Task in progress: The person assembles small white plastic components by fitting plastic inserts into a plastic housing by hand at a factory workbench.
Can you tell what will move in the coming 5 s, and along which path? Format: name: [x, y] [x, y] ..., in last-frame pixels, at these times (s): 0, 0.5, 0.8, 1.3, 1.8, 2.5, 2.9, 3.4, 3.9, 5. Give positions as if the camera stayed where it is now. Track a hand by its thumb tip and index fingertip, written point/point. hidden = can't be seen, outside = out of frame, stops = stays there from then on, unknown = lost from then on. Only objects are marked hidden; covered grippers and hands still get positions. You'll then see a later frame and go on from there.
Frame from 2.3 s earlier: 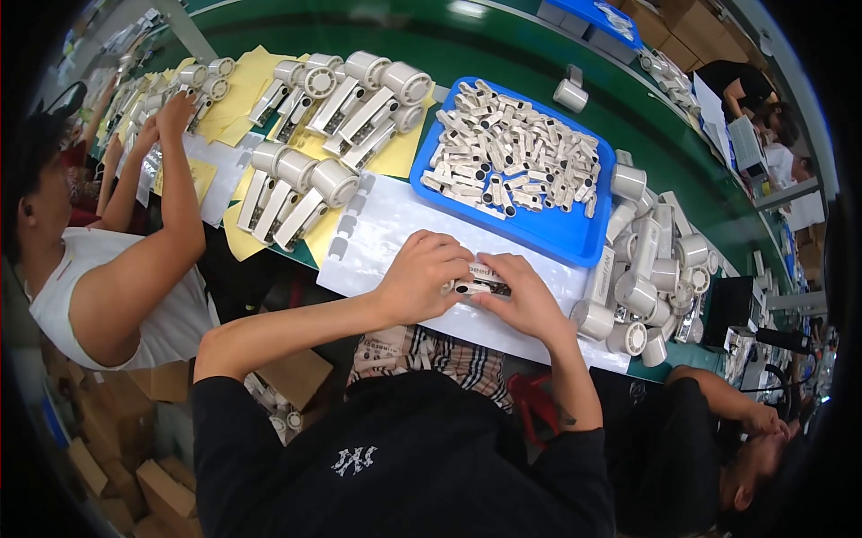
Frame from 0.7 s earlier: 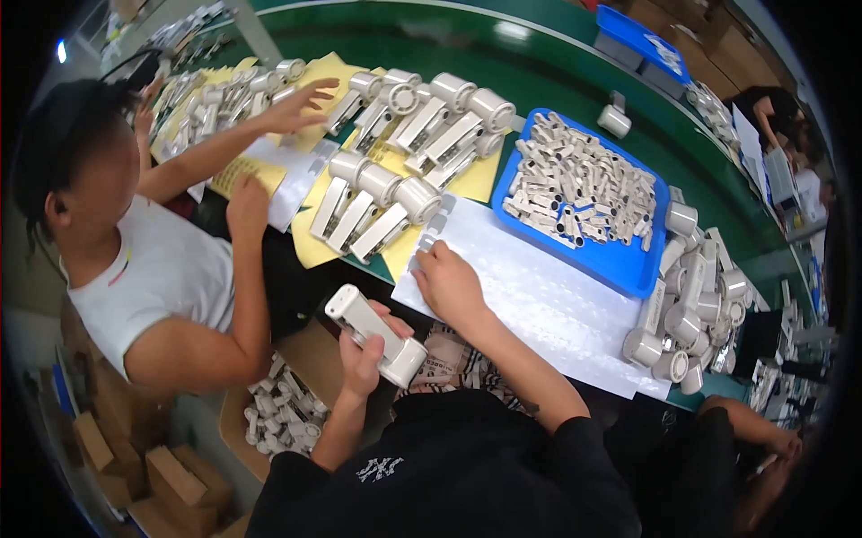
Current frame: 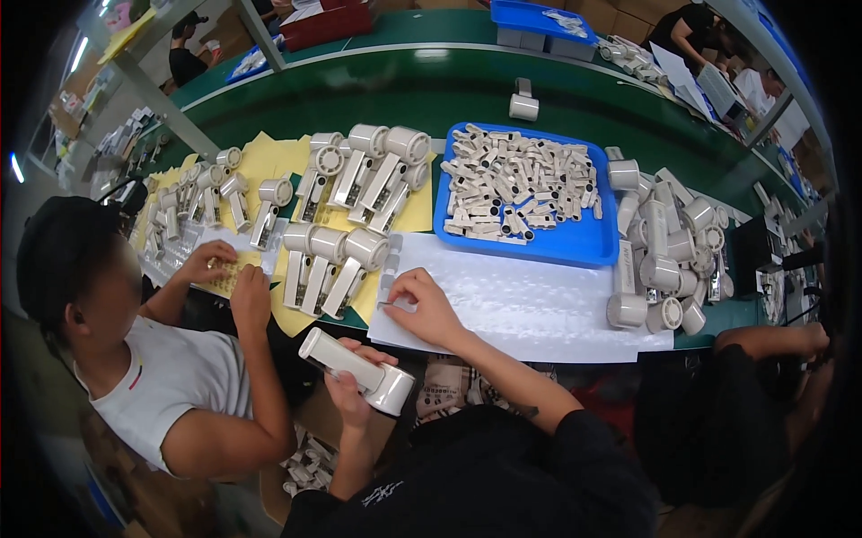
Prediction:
white handheld fan: [357, 371] [440, 313] [519, 282] [534, 299] [532, 299] [532, 300] [532, 301] [531, 300] [529, 298] [356, 279]
small gray sticker: [385, 305] [501, 264] [578, 274] [544, 300] [540, 300] [539, 301] [538, 301] [537, 299] [538, 296] [457, 293]
left hand: [344, 372]/[354, 343] [460, 321]/[450, 279] [528, 287]/[539, 257] [554, 308]/[541, 287] [552, 308]/[537, 287] [552, 310]/[536, 289] [551, 310]/[535, 289] [553, 305]/[534, 288] [547, 305]/[535, 287] [337, 303]/[364, 247]
right hand: [393, 307]/[394, 299] [508, 270]/[511, 260] [587, 277]/[596, 226] [551, 302]/[556, 257] [545, 304]/[551, 257] [545, 304]/[551, 259] [542, 306]/[549, 262] [541, 305]/[547, 264] [550, 295]/[540, 271] [455, 276]/[429, 281]

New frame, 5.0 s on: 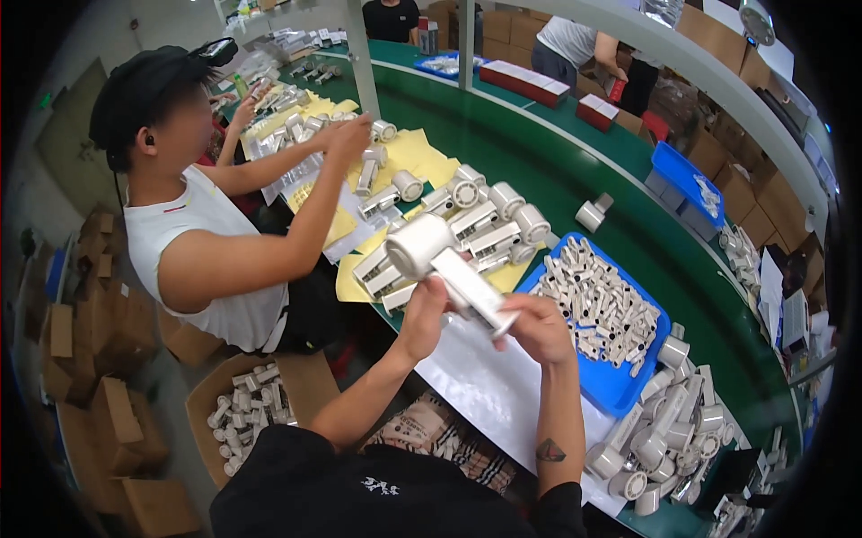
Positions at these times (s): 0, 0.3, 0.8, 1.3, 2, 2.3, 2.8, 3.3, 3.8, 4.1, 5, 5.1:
white handheld fan: [448, 270] [434, 191] [447, 147] [446, 159] hidden hidden hidden hidden hidden hidden hidden hidden
white handheld fan: [593, 213] [593, 213] [593, 213] [593, 213] [593, 213] [593, 213] [582, 186] [559, 135] [456, 383] [500, 384] [529, 374] [530, 375]
white button insert with black dot: hidden hidden hidden hidden hidden hidden hidden hidden hidden hidden [558, 366] [539, 370]
left hand: [430, 273]/[463, 257] [458, 207]/[445, 194] [448, 163]/[440, 142] [446, 172]/[436, 156] [437, 158]/[433, 141] [539, 149]/[533, 136] [582, 197]/[570, 176] [537, 108]/[527, 106] [438, 370]/[445, 369] [493, 380]/[496, 367] [510, 384]/[521, 363] [514, 383]/[530, 360]
right hand: [512, 312]/[494, 304] [521, 306]/[502, 277] [674, 338]/[665, 324] [701, 303]/[686, 287] [717, 315]/[719, 279] [718, 289]/[704, 287] [702, 276]/[680, 264] [665, 379]/[675, 358] [595, 299]/[589, 308] [561, 329]/[576, 331] [561, 376]/[559, 357] [548, 383]/[550, 363]

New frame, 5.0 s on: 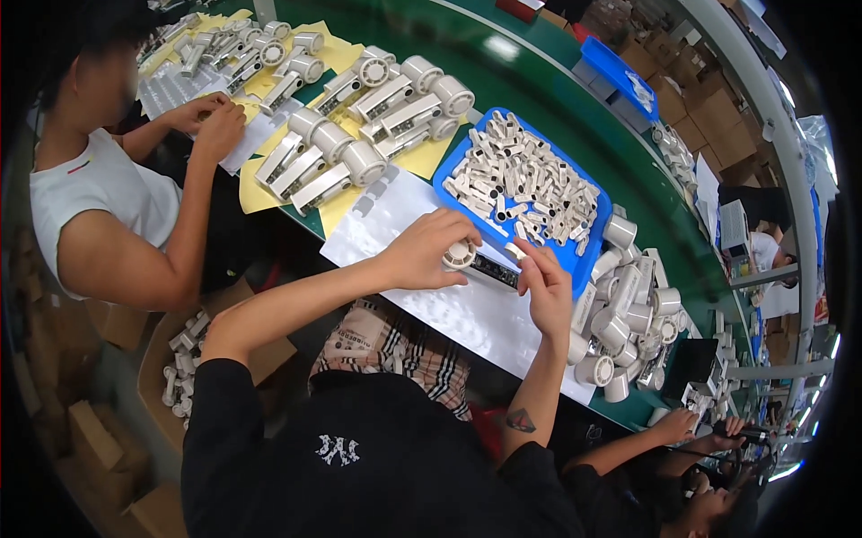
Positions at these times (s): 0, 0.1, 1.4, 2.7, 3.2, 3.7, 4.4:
white handheld fan: [482, 264] [482, 264] [539, 261] [497, 280] [461, 288] [453, 288] [460, 271]
white button insert with black dot: [516, 250] [494, 257] [504, 258] hidden hidden hidden hidden
left hand: [461, 278]/[472, 250] [466, 276]/[481, 246] [487, 268]/[508, 249] [467, 288]/[475, 266] [452, 296]/[455, 273] [443, 291]/[459, 265] [448, 282]/[449, 254]
right hand: [522, 262]/[516, 240] [506, 272]/[506, 248] [509, 264]/[510, 262] [473, 293]/[486, 263] [454, 298]/[466, 269] [448, 300]/[462, 268] [457, 286]/[465, 260]

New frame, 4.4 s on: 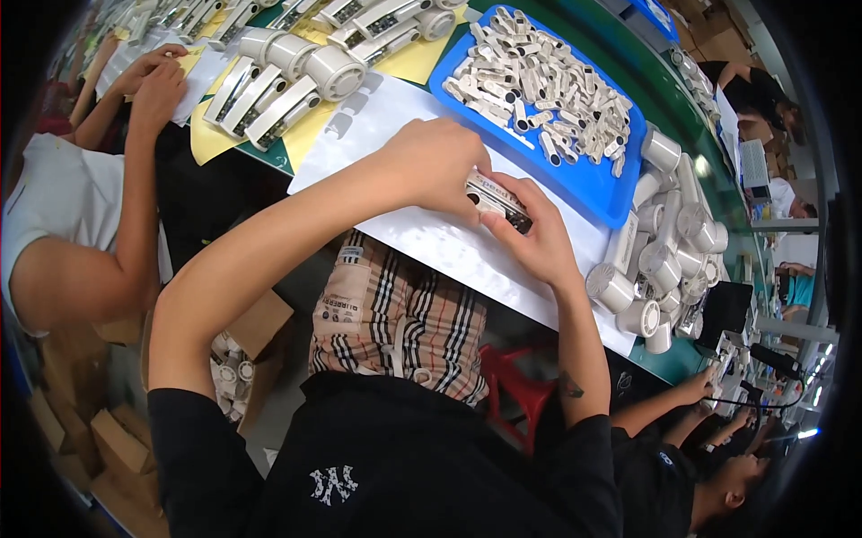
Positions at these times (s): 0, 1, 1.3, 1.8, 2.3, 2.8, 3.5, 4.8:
white handheld fan: [490, 196] [486, 195] [487, 187] [489, 178] [547, 183] [489, 195] [483, 202] [479, 194]
white button insert with black dot: hidden [486, 206] [487, 195] [492, 185] [555, 179] hidden hidden hidden
left hand: [469, 216]/[467, 175] [468, 212]/[469, 171] [468, 202]/[465, 167] [473, 191]/[470, 154] [519, 202]/[504, 161] [473, 209]/[468, 143] [462, 209]/[484, 173] [465, 206]/[453, 131]
right hand: [484, 220]/[491, 182] [486, 220]/[490, 186] [485, 209]/[487, 174] [493, 201]/[489, 173] [562, 232]/[564, 156] [510, 226]/[514, 178] [489, 221]/[498, 190] [489, 225]/[507, 189]

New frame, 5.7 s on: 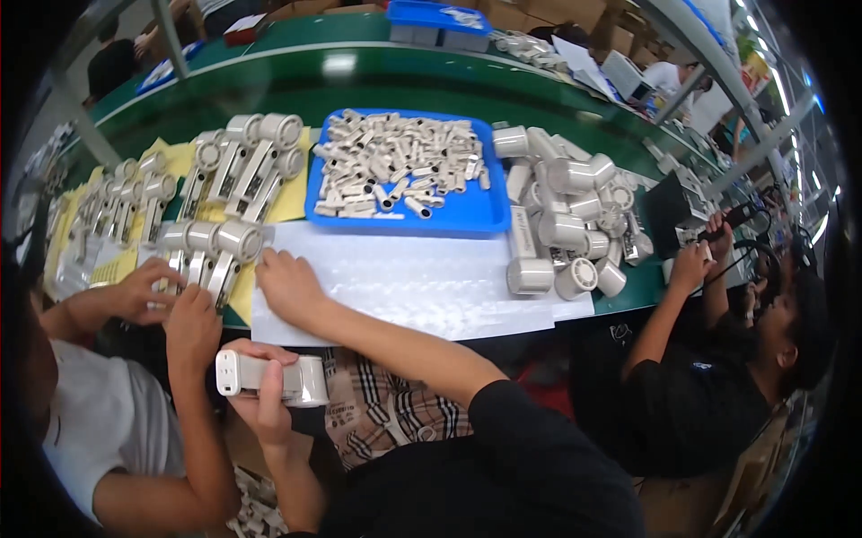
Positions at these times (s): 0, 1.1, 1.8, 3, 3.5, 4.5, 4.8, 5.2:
white handheld fan: [272, 378] [352, 336] [422, 276] hidden [418, 277] [414, 281] [408, 284] [377, 290]
small gray sticker: hidden [323, 218] [440, 272] [422, 275] [421, 274] [427, 277] [422, 280] [423, 312]
left hand: [277, 365]/[257, 348] [350, 333]/[314, 294] [446, 288]/[436, 262] unknown
right hand: [265, 283]/[267, 279] [335, 216]/[343, 217] [450, 272]/[462, 222] [430, 279]/[441, 227] [430, 280]/[439, 227] [446, 247]/[406, 263] [441, 250]/[401, 265] [422, 310]/[404, 289]

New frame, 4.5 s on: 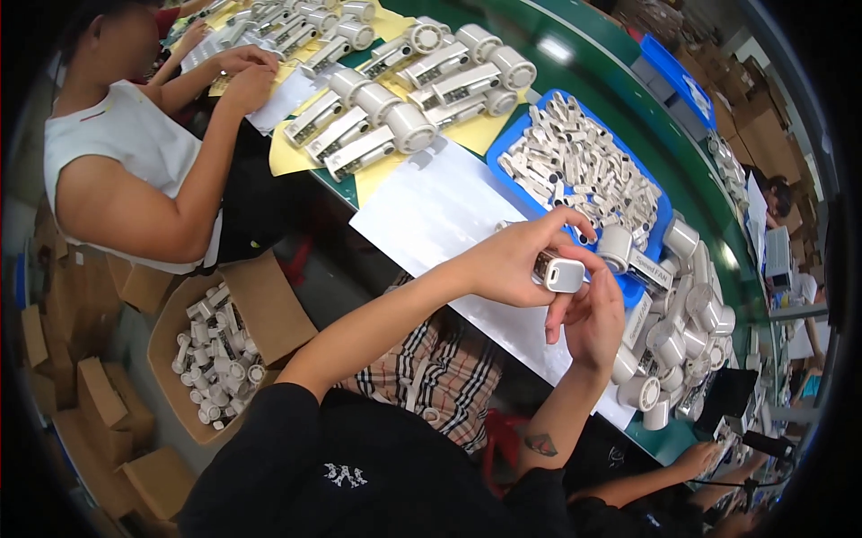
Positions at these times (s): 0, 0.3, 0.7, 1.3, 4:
white handheld fan: [555, 270] [548, 269] [527, 254] [466, 172] outside
small gray sticker: [568, 276] [563, 275] [550, 303] hidden hidden
left hand: [560, 294]/[585, 232] [555, 293]/[582, 236] [522, 295]/[513, 245] [476, 212]/[487, 177] [500, 55]/[471, 31]
right hand: [605, 264]/[559, 250] [600, 263]/[554, 249] [551, 301]/[547, 271] [505, 321]/[517, 266] [550, 317]/[552, 297]

